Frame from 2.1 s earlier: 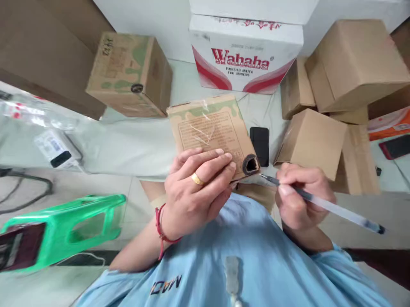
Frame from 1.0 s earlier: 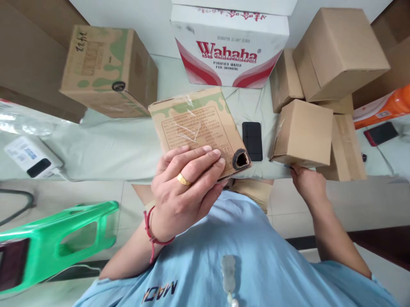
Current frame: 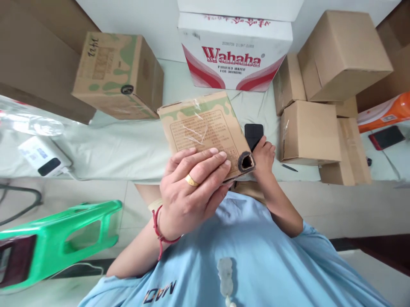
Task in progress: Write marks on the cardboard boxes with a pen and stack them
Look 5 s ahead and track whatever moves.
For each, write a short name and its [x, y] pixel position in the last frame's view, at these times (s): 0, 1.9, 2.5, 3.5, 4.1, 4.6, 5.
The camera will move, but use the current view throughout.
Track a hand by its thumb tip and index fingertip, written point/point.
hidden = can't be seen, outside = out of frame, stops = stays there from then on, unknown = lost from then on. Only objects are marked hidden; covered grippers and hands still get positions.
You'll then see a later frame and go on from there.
green-printed coconut cardboard box: [206, 136] [170, 162] [159, 176] [99, 139] stops
black smartphone: [254, 138] [255, 160] [250, 158] [253, 157] stops
small plain cardboard box: [309, 132] [309, 132] [309, 132] [309, 132] [307, 135] [332, 132] [272, 98]
left hand: [229, 180]/[235, 167] [121, 219]/[108, 183] [122, 194]/[132, 184] [139, 174]/[128, 178] [290, 141]/[277, 138] [317, 154]/[301, 137] [259, 156]/[230, 115]
right hand: [246, 148]/[262, 137] [248, 171]/[262, 156] [246, 166]/[255, 149] [334, 156]/[353, 147] [332, 153]/[326, 151] [336, 166]/[340, 155] [298, 167]/[295, 143]

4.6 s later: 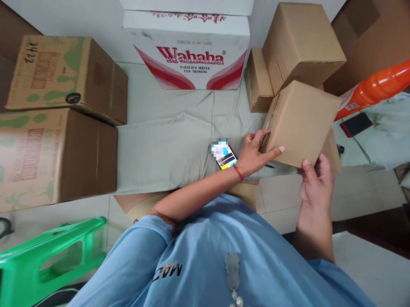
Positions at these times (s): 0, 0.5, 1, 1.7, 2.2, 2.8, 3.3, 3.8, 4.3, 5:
pen with black grip: [270, 166] [267, 165] [264, 164] [265, 157] [263, 158] [259, 159] stops
small plain cardboard box: [300, 125] [228, 98] [169, 146] [161, 145] [194, 161] [196, 164] [192, 132] [188, 143] [180, 139] [164, 156]
left hand: [284, 150]/[271, 133] [209, 162]/[180, 120] [193, 183]/[156, 160] [138, 178]/[118, 167] unknown
right hand: [303, 159]/[310, 147] [260, 166]/[258, 142] [263, 168]/[265, 160] [264, 159]/[266, 158] [246, 167]/[242, 151] [240, 173]/[237, 154] [249, 155]/[244, 172] [224, 161]/[224, 162] [218, 164]/[218, 168] [218, 185]/[213, 166]

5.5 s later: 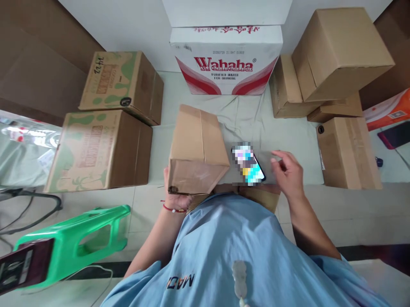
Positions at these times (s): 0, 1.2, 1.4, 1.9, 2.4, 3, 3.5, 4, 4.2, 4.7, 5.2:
pen with black grip: hidden [297, 150] [271, 134] [175, 101] [150, 96] [157, 86] [282, 158] [288, 153] stops
black smartphone: [248, 164] [248, 164] [248, 164] [248, 164] [248, 164] [248, 164] [248, 164] [246, 159] [250, 158] [270, 134] [223, 138]
small plain cardboard box: [197, 150] [193, 141] [191, 139] [203, 140] [203, 138] [205, 137] [203, 140] [200, 149] [207, 149] [211, 145] [193, 145]
right hand: [272, 161]/[269, 154] [290, 144]/[287, 141] [259, 129]/[261, 127] [167, 112]/[177, 119] [167, 108]/[184, 116] [176, 82]/[193, 102] [289, 158]/[282, 150] [242, 176]/[256, 162] [250, 175]/[261, 160] [259, 162]/[279, 132] [220, 167]/[245, 128]

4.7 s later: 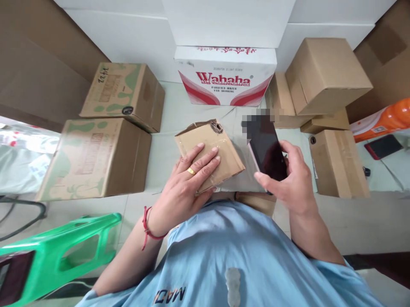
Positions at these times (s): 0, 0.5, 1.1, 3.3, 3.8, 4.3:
black smartphone: [265, 149] [228, 162] [256, 159] [258, 166] stops
small plain cardboard box: [210, 155] [193, 155] [179, 174] [161, 115] stops
long plain cardboard box: [327, 76] [327, 76] [327, 76] [327, 76] [332, 78] [244, 144]
left hand: [215, 187]/[223, 157] [210, 187]/[220, 162] [134, 188]/[141, 175] [198, 164]/[195, 155] [199, 164]/[198, 156] [189, 168]/[192, 163]
right hand: [256, 171]/[274, 143] [218, 177]/[243, 141] [251, 169]/[264, 155] [324, 126]/outside [336, 85]/[362, 85] [268, 182]/[262, 160]

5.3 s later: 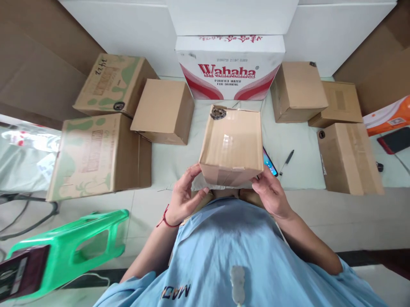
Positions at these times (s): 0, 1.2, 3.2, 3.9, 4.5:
long plain cardboard box: [232, 147] [202, 156] [194, 162] [213, 159] [213, 156]
left hand: [208, 186]/[206, 166] [188, 194]/[194, 176] unknown
right hand: [253, 184]/[248, 163] [231, 216]/[231, 179] [231, 201]/[219, 181] [249, 181]/[240, 157] [263, 171]/[256, 160]

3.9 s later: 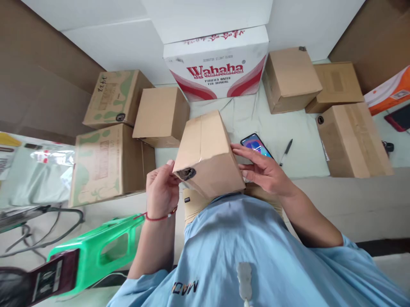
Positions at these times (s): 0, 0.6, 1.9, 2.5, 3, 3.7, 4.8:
pen with black grip: [286, 151] [286, 151] [307, 155] [246, 161] [248, 163] [303, 154] [311, 146]
black smartphone: [258, 151] [258, 151] [258, 151] [258, 151] [258, 151] [258, 151] [275, 144]
long plain cardboard box: [207, 155] [207, 153] [205, 158] [200, 158] [200, 160] [203, 158] [222, 149]
left hand: [175, 160]/[179, 173] [200, 167]/[189, 141] [191, 155]/[190, 145] [194, 156]/[192, 147] [194, 157]/[193, 147] [192, 153]/[191, 145] [211, 140]/[207, 133]
right hand: [242, 173]/[231, 150] [260, 163]/[253, 153] [288, 148]/[285, 144] [220, 154]/[225, 153] [226, 157]/[228, 158] [305, 153]/[306, 140] [257, 162]/[284, 141]

